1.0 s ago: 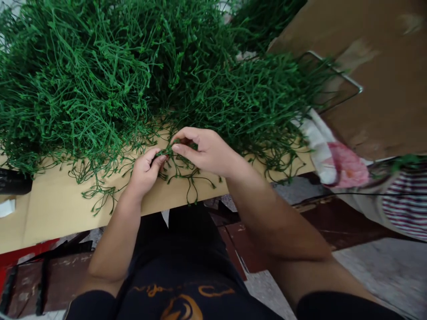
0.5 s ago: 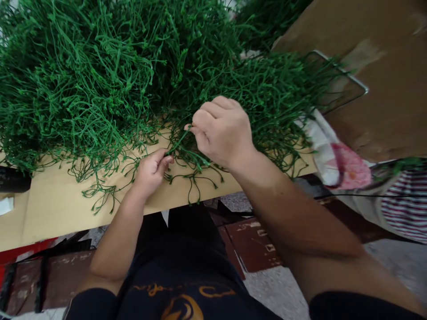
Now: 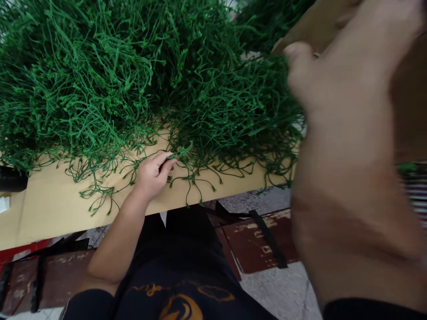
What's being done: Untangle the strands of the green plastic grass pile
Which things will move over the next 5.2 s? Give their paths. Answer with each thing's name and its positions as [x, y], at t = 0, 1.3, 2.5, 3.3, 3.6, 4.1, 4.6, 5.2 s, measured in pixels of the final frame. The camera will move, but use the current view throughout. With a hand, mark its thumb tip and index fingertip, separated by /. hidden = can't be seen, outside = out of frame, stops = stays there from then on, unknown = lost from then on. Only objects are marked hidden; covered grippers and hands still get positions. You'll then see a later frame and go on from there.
small tangled bunch of green plastic grass: [172, 160] [162, 166] [153, 163] [159, 169] [158, 172] [144, 168] [154, 180] [174, 176]
green plastic grass strand: hidden [173, 147] [170, 143] [164, 154] [162, 159] [173, 232] hidden hidden
left hand: [176, 160]/[176, 162] [163, 152]/[162, 167] [162, 153]/[169, 151] [164, 151]/[165, 160] [163, 149]/[165, 161] [140, 139]/[143, 151] [162, 152]/[159, 157] [165, 150]/[164, 145]
right hand: [285, 50]/outside [179, 141]/[190, 157] [174, 123]/[188, 136] [165, 157]/[173, 165] [165, 162]/[178, 170] [181, 190]/[194, 200] [260, 94]/[268, 69] [177, 150]/[176, 151]

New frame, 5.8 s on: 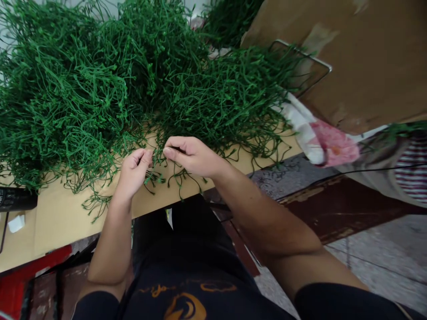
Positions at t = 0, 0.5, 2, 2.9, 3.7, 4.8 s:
green plastic grass strand: [159, 156] [190, 127] hidden hidden hidden hidden
green plastic grass strand: hidden hidden [162, 149] [170, 209] [188, 152] [209, 130]
left hand: [155, 151]/[149, 166] [166, 147]/[156, 171] [159, 150]/[162, 153] [122, 119]/[126, 124] [185, 135]/[178, 145] [187, 109]/[196, 98]
right hand: [160, 153]/[172, 160] [167, 117]/[183, 135] [162, 151]/[166, 152] [181, 161]/[198, 175] [190, 131]/[196, 152] [230, 100]/[208, 120]

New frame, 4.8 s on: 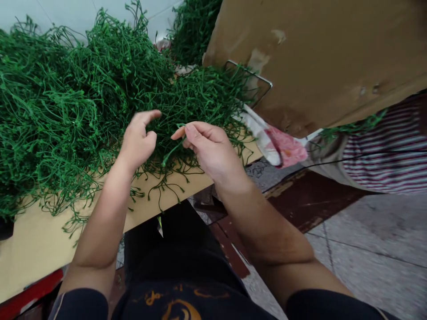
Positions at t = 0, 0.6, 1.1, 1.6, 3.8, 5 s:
small tangled bunch of green plastic grass: [133, 191] [133, 191] [133, 191] [133, 191] [119, 187] [121, 184]
left hand: [156, 129]/[163, 119] [170, 154]/[173, 165] [180, 196]/[188, 209] [136, 153]/[137, 152] [119, 157]/[123, 158] [120, 159]/[130, 168]
right hand: [184, 125]/[173, 140] [172, 131]/[179, 145] unknown

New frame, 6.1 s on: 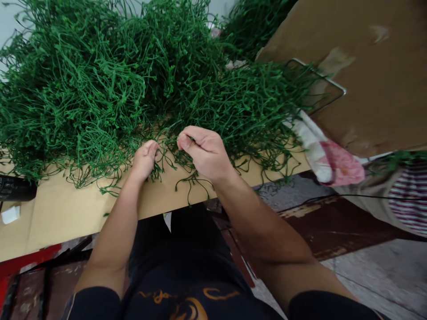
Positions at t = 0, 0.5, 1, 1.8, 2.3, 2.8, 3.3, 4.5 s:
small tangled bunch of green plastic grass: [157, 162] [152, 159] [153, 159] [149, 161] [154, 162] [149, 162] [147, 160] [138, 165]
green plastic grass strand: hidden hidden hidden hidden hidden [163, 132] [169, 146] [316, 94]
left hand: [157, 142]/[155, 154] [151, 143]/[151, 152] [150, 141]/[153, 148] [146, 140]/[148, 148] [158, 142]/[160, 148] [146, 148]/[148, 147] [141, 155]/[144, 154] [129, 159]/[132, 163]

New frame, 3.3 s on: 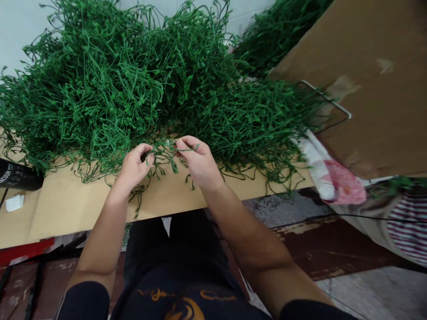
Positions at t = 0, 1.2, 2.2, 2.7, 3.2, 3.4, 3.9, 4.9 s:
small tangled bunch of green plastic grass: [157, 160] [147, 165] [163, 175] [161, 177] [157, 179] [165, 179] [164, 181] [163, 183]
green plastic grass strand: [181, 148] [336, 111] hidden hidden hidden hidden hidden hidden
green plastic grass strand: hidden hidden [171, 162] [161, 167] [163, 162] [166, 164] [189, 168] [169, 135]
left hand: [152, 155]/[154, 155] [139, 158]/[141, 163] [163, 149]/[166, 154] [157, 150]/[157, 158] [156, 146]/[155, 155] [168, 153]/[163, 161] [176, 160]/[170, 169] [165, 156]/[167, 153]
right hand: [174, 141]/[173, 149] [313, 106]/[299, 123] [173, 148]/[179, 159] [165, 162]/[174, 175] [173, 160]/[174, 171] [164, 166]/[169, 166] [173, 155]/[180, 163] [172, 138]/[185, 151]

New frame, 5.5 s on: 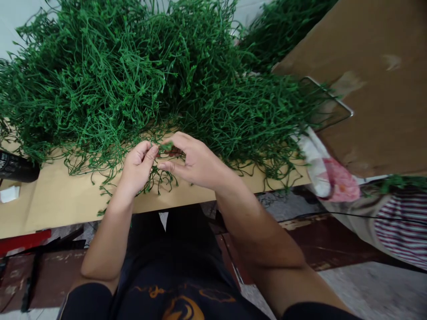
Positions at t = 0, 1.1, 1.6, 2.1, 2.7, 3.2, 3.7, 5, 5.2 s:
small tangled bunch of green plastic grass: [159, 175] [161, 172] [157, 173] [153, 174] [153, 174] [151, 168] [157, 162] stops
green plastic grass strand: [165, 148] [360, 8] hidden hidden hidden hidden hidden hidden hidden
left hand: [162, 146]/[153, 159] [156, 140]/[152, 162] [140, 120]/[146, 143] [87, 154]/[101, 174] [71, 229]/[75, 231] [145, 169]/[146, 159] [160, 161]/[158, 163] [149, 150]/[145, 162] [152, 151]/[146, 161]
right hand: [156, 170]/[162, 154] [239, 62]/[224, 80] [155, 163]/[162, 162] [164, 155]/[166, 162] [166, 169]/[164, 155] [160, 165]/[158, 161] [161, 157]/[158, 154] [167, 166]/[173, 163] [163, 168]/[167, 170]

